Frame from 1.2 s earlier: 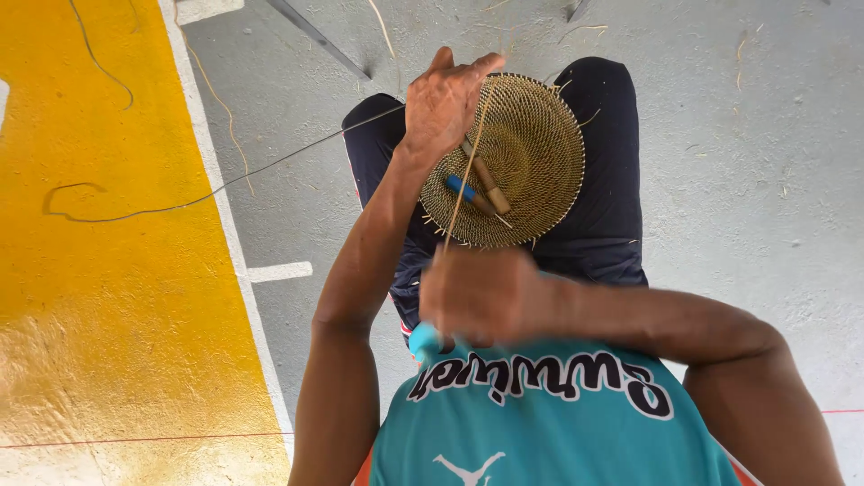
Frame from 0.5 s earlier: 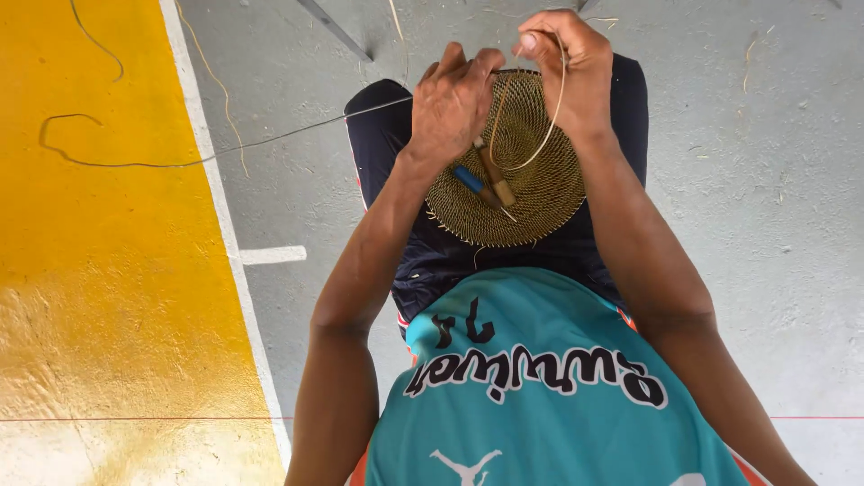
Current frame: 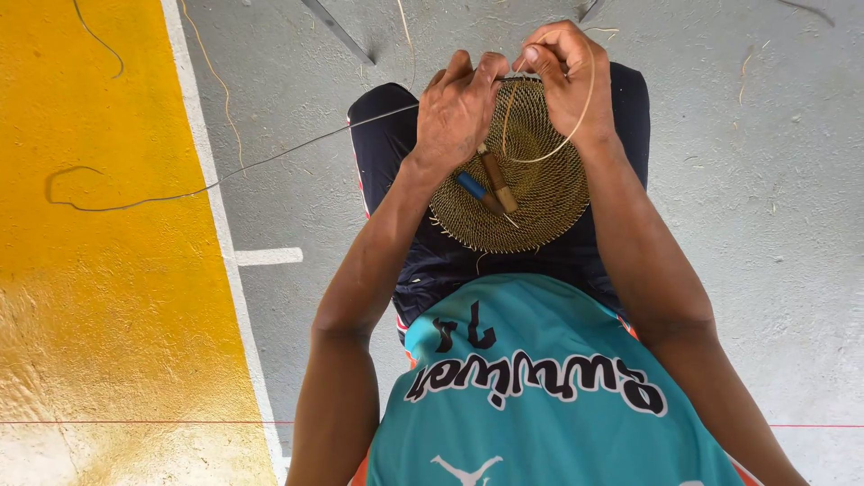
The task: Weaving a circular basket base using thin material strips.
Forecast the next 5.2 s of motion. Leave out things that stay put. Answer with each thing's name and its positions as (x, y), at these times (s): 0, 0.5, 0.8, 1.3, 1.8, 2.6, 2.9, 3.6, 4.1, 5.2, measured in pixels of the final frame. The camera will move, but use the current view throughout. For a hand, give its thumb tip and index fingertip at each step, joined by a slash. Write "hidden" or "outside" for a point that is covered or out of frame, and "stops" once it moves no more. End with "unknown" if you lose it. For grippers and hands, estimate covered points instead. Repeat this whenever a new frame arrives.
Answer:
thin pale weaving strip: (578, 124) (554, 127) (563, 117) (532, 14) (525, 37) (517, 65) (515, 72) (512, 41) (503, 83) (595, 126)
long dark weaving strip: (250, 166) (243, 152) (244, 163) (237, 165) (248, 166) (215, 158) (263, 172) (221, 170) (254, 175) (222, 164)
left hand: (495, 80)/(496, 67) (496, 77)/(499, 65) (494, 78)/(494, 71) (492, 78)/(514, 59) (489, 76)/(507, 57) (482, 82)/(492, 62) (488, 81)/(492, 62) (488, 78)/(493, 67) (484, 80)/(490, 68) (491, 106)/(473, 92)
right hand: (525, 47)/(528, 48) (519, 63)/(521, 72) (526, 99)/(526, 87) (519, 56)/(521, 52) (496, 123)/(488, 122) (509, 46)/(511, 43) (511, 56)/(510, 56) (498, 104)/(501, 99) (498, 122)/(489, 117) (529, 101)/(540, 95)

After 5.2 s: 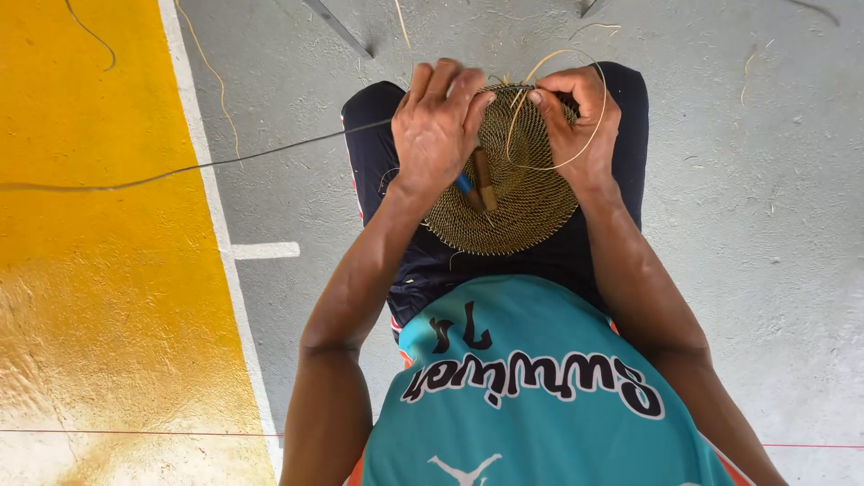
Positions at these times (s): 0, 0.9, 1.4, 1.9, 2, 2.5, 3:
thin pale weaving strip: (598, 121) (582, 125) (579, 154) (569, 152) (564, 143) (574, 139) (561, 33)
long dark weaving strip: (216, 163) (210, 155) (198, 98) (218, 209) (232, 239) (203, 147) (222, 172)
left hand: (491, 101)/(473, 87) (486, 96)/(484, 91) (471, 83)/(433, 76) (490, 104)/(447, 85) (494, 103)/(452, 87) (487, 98)/(486, 88) (484, 100)/(496, 89)
right hand: (530, 95)/(542, 90) (524, 96)/(530, 83) (524, 100)/(515, 91) (520, 98)/(510, 88) (517, 97)/(508, 89) (518, 120)/(527, 91) (521, 66)/(522, 66)

